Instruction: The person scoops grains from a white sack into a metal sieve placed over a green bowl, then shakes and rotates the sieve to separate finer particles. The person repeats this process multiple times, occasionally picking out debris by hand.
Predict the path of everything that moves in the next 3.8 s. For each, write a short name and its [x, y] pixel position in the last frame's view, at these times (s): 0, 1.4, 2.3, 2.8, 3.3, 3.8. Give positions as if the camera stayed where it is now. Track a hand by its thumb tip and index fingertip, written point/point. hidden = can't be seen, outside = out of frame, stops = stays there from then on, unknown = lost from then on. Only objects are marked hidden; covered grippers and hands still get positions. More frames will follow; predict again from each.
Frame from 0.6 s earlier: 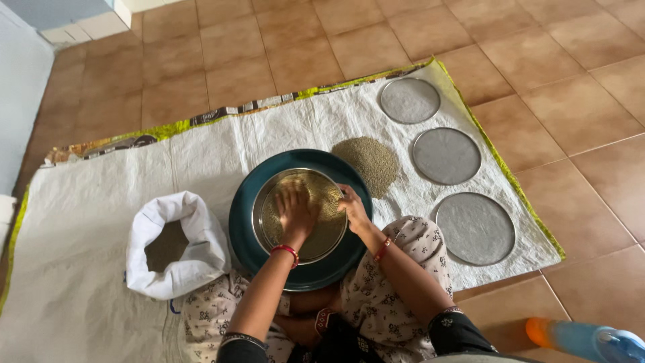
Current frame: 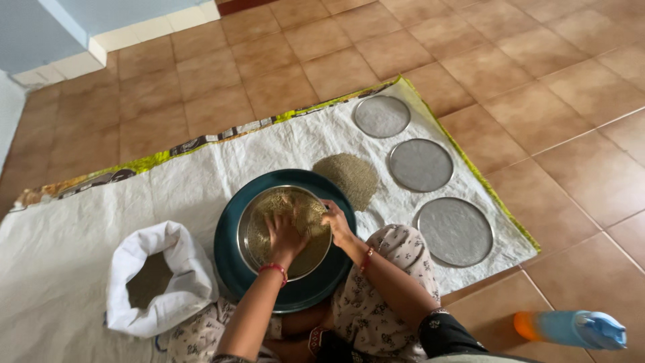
round metal sieve with grains: [284, 233] [288, 229] [290, 235] [291, 237] [294, 245] [295, 228]
left hand: [311, 238]/[292, 227] [323, 236]/[313, 212] [314, 230]/[299, 199] [320, 234]/[314, 210] [293, 202]/[289, 187] [254, 210]/[250, 217]

